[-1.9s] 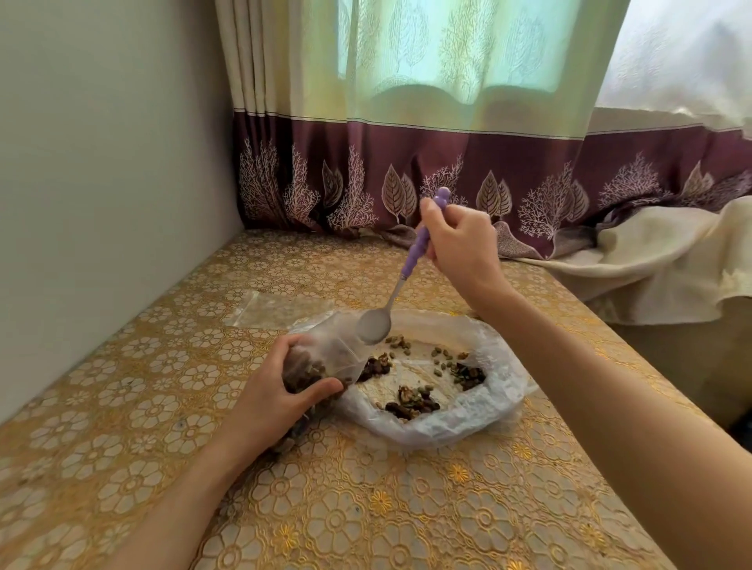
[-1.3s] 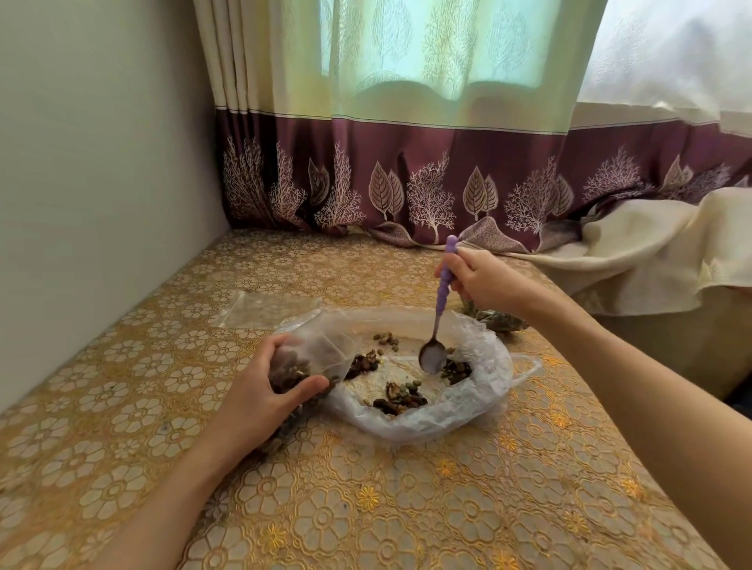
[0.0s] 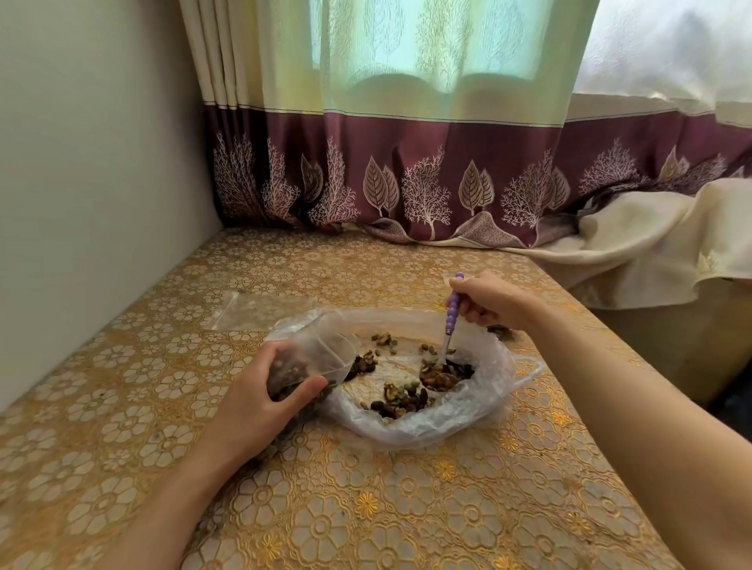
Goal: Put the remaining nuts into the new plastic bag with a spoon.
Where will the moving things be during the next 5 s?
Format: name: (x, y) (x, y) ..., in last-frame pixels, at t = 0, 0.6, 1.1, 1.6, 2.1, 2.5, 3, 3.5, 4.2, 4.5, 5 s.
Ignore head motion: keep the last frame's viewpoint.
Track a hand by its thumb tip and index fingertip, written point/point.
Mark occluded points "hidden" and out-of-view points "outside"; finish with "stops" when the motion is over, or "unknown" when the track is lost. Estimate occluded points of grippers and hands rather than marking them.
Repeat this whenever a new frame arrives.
metal spoon with purple handle: (449, 330) (397, 286) (339, 274) (425, 292) (456, 333) (448, 354) (436, 311) (360, 274) (387, 256) (438, 318) (440, 347)
open clear zip bag of nuts: (298, 378) (295, 378) (297, 378) (297, 379) (295, 382) (296, 382) (293, 379) (290, 379) (280, 376) (280, 373) (292, 380)
left hand: (325, 385)/(308, 349) (322, 385)/(303, 356) (327, 384)/(304, 341) (320, 378)/(301, 362) (318, 377)/(302, 361) (318, 377)/(302, 360) (318, 376)/(300, 358) (311, 366)/(293, 353) (294, 352)/(279, 330) (317, 370)/(279, 314) (293, 399)/(302, 330)
right hand: (450, 282)/(449, 306) (416, 241)/(410, 260) (341, 202)/(344, 243) (455, 235)/(444, 264) (466, 274)/(460, 303) (457, 298)/(457, 326) (463, 266)/(454, 289) (383, 213)/(375, 247) (436, 213)/(420, 239) (477, 271)/(462, 295) (478, 301)/(463, 326)

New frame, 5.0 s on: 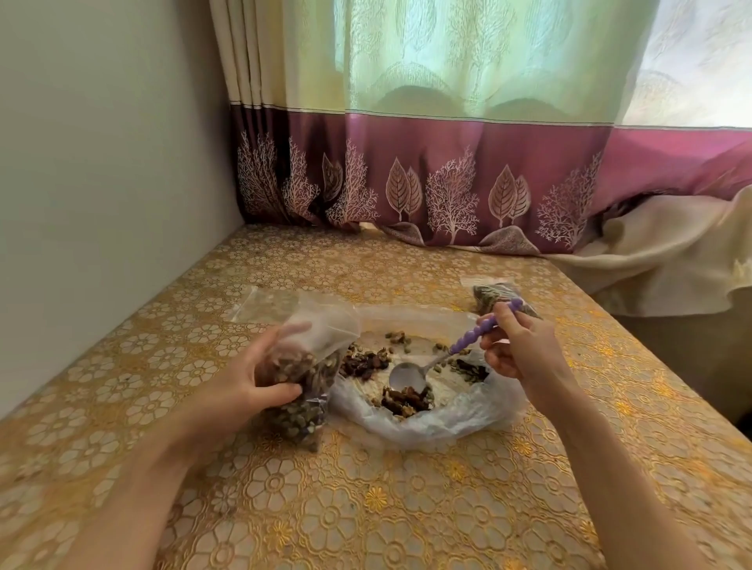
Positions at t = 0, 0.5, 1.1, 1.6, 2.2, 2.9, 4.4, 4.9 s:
metal spoon with purple handle: (455, 348) (455, 359) (447, 360) (453, 289) (374, 272) (442, 320) (403, 300) (377, 297)
open clear zip bag of nuts: (307, 374) (314, 364) (305, 374) (316, 383) (311, 383) (280, 374) (290, 394) (293, 393)
left hand: (307, 393)/(317, 325) (336, 389)/(325, 322) (332, 387)/(333, 333) (349, 394)/(336, 355) (339, 378)/(327, 341) (307, 361)/(296, 327) (325, 369)/(326, 343) (326, 364)/(319, 333)
right hand: (495, 302)/(478, 327) (487, 309)/(475, 337) (486, 315)/(473, 342) (509, 258)/(492, 280) (429, 224)/(408, 251) (480, 284)/(460, 307) (461, 270)/(432, 293) (437, 276)/(411, 289)

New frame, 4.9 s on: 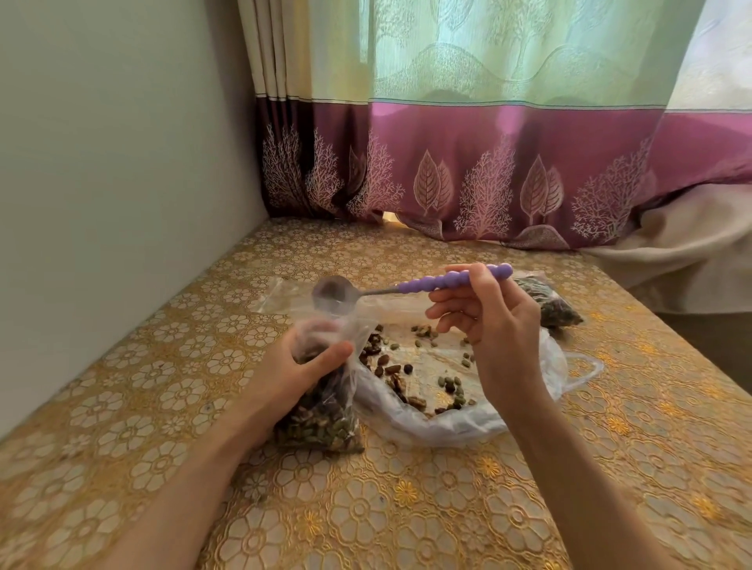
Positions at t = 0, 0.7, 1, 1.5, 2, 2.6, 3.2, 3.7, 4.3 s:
metal spoon with purple handle: (408, 287) (432, 321) (411, 329) (439, 316) (412, 297) (447, 291) (461, 337) (411, 344) (444, 319)
open clear zip bag of nuts: (322, 383) (303, 367) (304, 367) (316, 383) (319, 388) (311, 367) (300, 360) (305, 360) (327, 394)
left hand: (356, 355)/(346, 324) (334, 323)/(312, 313) (327, 329)/(313, 313) (352, 337)/(339, 328) (351, 343)/(344, 333) (329, 334)/(314, 313) (315, 314)/(308, 313) (324, 317)/(312, 311) (362, 354)/(355, 342)
right hand: (471, 266)/(443, 279) (464, 297)/(441, 316) (447, 304)/(420, 334) (489, 293)/(461, 313) (473, 274)/(443, 297) (510, 279)/(482, 291) (500, 288)/(480, 318) (452, 313)/(435, 337) (496, 296)/(472, 314)

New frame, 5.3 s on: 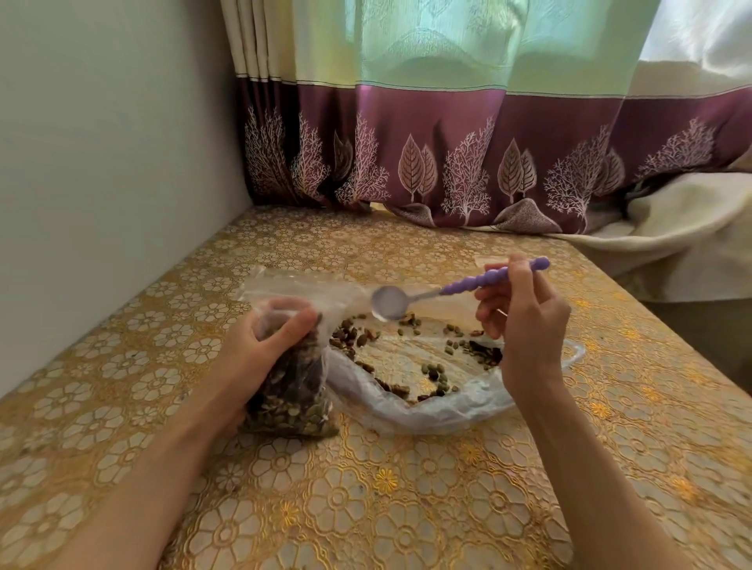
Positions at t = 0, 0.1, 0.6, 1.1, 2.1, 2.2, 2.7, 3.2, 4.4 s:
metal spoon with purple handle: (454, 288) (463, 309) (448, 340) (409, 334) (399, 294) (393, 292) (438, 265) (478, 310) (511, 355)
open clear zip bag of nuts: (296, 365) (292, 361) (292, 361) (294, 366) (297, 389) (297, 387) (297, 356) (301, 359) (310, 363)
left hand: (319, 333)/(315, 306) (317, 328)/(307, 301) (314, 328)/(307, 302) (320, 326)/(313, 305) (334, 359)/(340, 335) (336, 356)/(335, 338) (309, 316)/(311, 306) (312, 324)/(312, 303) (306, 312)/(313, 303)
right hand: (512, 254)/(484, 277) (513, 257)/(488, 287) (483, 281)/(465, 315) (450, 288)/(434, 320) (463, 257)/(433, 285) (457, 259)/(428, 283) (513, 249)/(477, 264) (535, 270)/(512, 298) (549, 315)/(540, 330)

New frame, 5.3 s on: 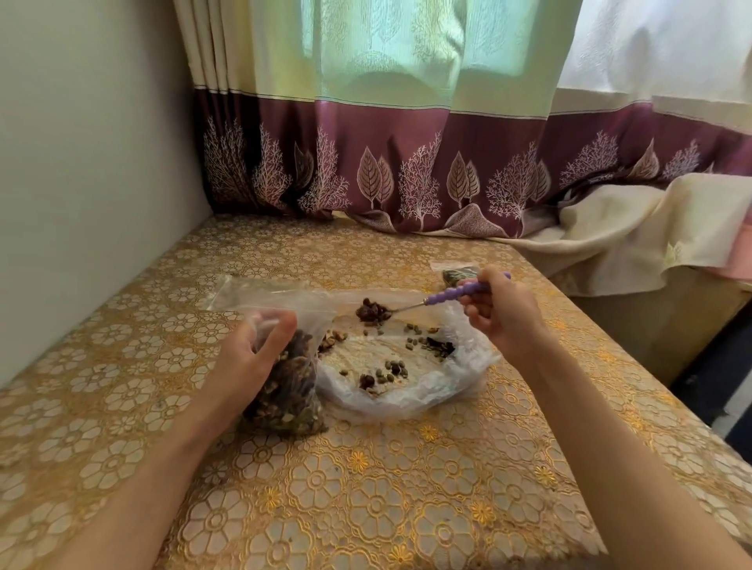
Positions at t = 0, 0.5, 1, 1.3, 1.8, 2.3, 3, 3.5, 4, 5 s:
metal spoon with purple handle: (432, 300) (366, 268) (389, 267) (439, 332) (474, 353) (461, 344) (457, 337) (465, 337) (464, 343) (365, 304)
white plastic carrier bag: (398, 355) (398, 355) (398, 355) (398, 355) (398, 355) (393, 344) (392, 339) stops
left hand: (292, 324)/(296, 314) (296, 329)/(299, 314) (297, 336)/(302, 312) (308, 334)/(306, 318) (316, 327)/(304, 326) (311, 333)/(305, 329) stops
right hand: (474, 279)/(463, 288) (413, 230)/(398, 253) (440, 231)/(420, 246) (479, 299)/(461, 327) (502, 317)/(487, 345) (467, 339)/(462, 351) (479, 329)/(463, 332) (489, 333)/(473, 337) (488, 340)/(476, 341) (403, 307)/(389, 298)

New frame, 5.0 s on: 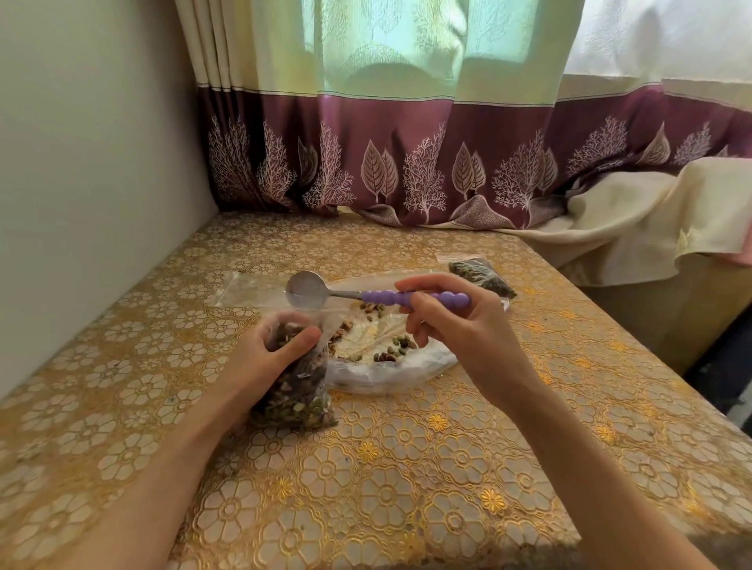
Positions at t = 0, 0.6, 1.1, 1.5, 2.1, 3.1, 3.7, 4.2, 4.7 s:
metal spoon with purple handle: (371, 296) (448, 328) (478, 324) (463, 316) (472, 315) (476, 330) (454, 310) (377, 294) (422, 288)
open clear zip bag of nuts: (295, 367) (296, 367) (296, 365) (296, 366) (296, 367) (296, 368) (296, 368) (296, 365) (269, 337)
left hand: (318, 332)/(316, 319) (316, 330)/(318, 319) (315, 327)/(315, 323) (318, 329)/(317, 324) (318, 332)/(320, 326) (320, 332)/(320, 325) (320, 334)/(319, 322) (317, 331)/(317, 317) (269, 293)/(269, 292)
right hand: (409, 298)/(395, 289) (484, 304)/(464, 324) (508, 304)/(483, 320) (472, 298)/(466, 314) (500, 298)/(480, 310) (499, 329)/(492, 326) (487, 304)/(477, 307) (417, 293)/(404, 283) (457, 277)/(439, 289)

